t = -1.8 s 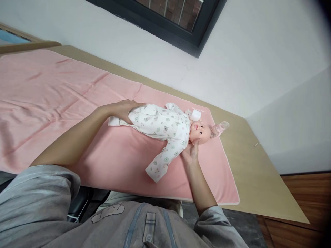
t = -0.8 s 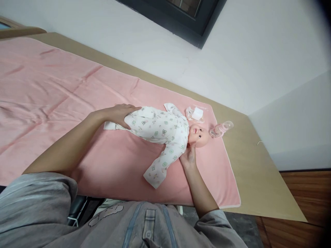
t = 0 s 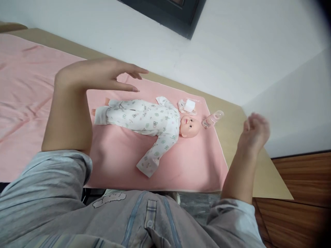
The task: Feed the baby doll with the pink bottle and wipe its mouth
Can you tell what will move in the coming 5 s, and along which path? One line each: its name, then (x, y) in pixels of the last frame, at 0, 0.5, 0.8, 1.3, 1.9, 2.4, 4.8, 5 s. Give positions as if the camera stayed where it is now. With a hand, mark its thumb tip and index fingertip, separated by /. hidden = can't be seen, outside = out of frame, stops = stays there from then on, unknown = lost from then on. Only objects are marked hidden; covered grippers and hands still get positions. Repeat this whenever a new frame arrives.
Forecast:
pink baby bottle: (210, 121) (210, 121) (210, 121) (209, 120) (210, 119) (190, 94) (126, 89) (126, 88)
clear bottle cap: (219, 114) (219, 114) (219, 114) (218, 114) (220, 114) (205, 91) (205, 117) (205, 117)
left hand: (137, 90)/(144, 72) (166, 99)/(172, 86) (165, 103)/(169, 94) (161, 108)/(168, 99) (163, 111)/(171, 107) (179, 108)/(188, 89) (136, 90)/(125, 79) (136, 92)/(119, 80)
right hand: (253, 122)/(255, 117) (237, 100)/(235, 98) (221, 108)/(223, 105) (212, 116)/(218, 109) (212, 116)/(220, 108) (192, 97)/(205, 79) (197, 119)/(210, 115) (197, 119)/(210, 115)

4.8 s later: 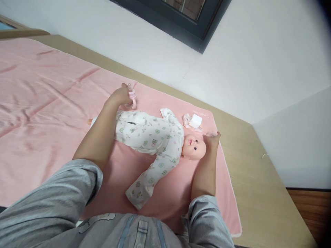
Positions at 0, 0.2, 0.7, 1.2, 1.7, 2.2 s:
left hand: (140, 101)/(131, 88) (140, 102)/(125, 88) (138, 84)/(127, 68) (178, 115)/(178, 110) (179, 126)/(179, 124) (129, 123)/(126, 115)
right hand: (203, 135)/(218, 133) (203, 135)/(218, 132) (205, 134)/(216, 131) (219, 126)/(217, 125) (198, 129)/(196, 132) (195, 128)/(194, 133)

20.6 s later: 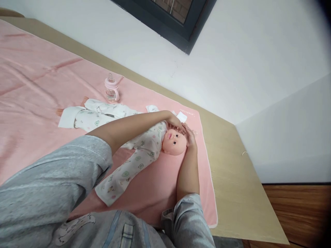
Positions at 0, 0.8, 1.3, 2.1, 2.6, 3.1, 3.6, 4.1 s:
white folded wipe: (182, 117) (183, 125) (166, 133) (167, 124) (165, 131) (166, 135) stops
right hand: (185, 127)/(182, 124) (187, 125)/(190, 123) (173, 133)/(172, 127) (176, 126)/(171, 121) (190, 122)/(188, 120) (182, 126)/(180, 125) (183, 127)/(181, 125) (184, 127)/(183, 126)

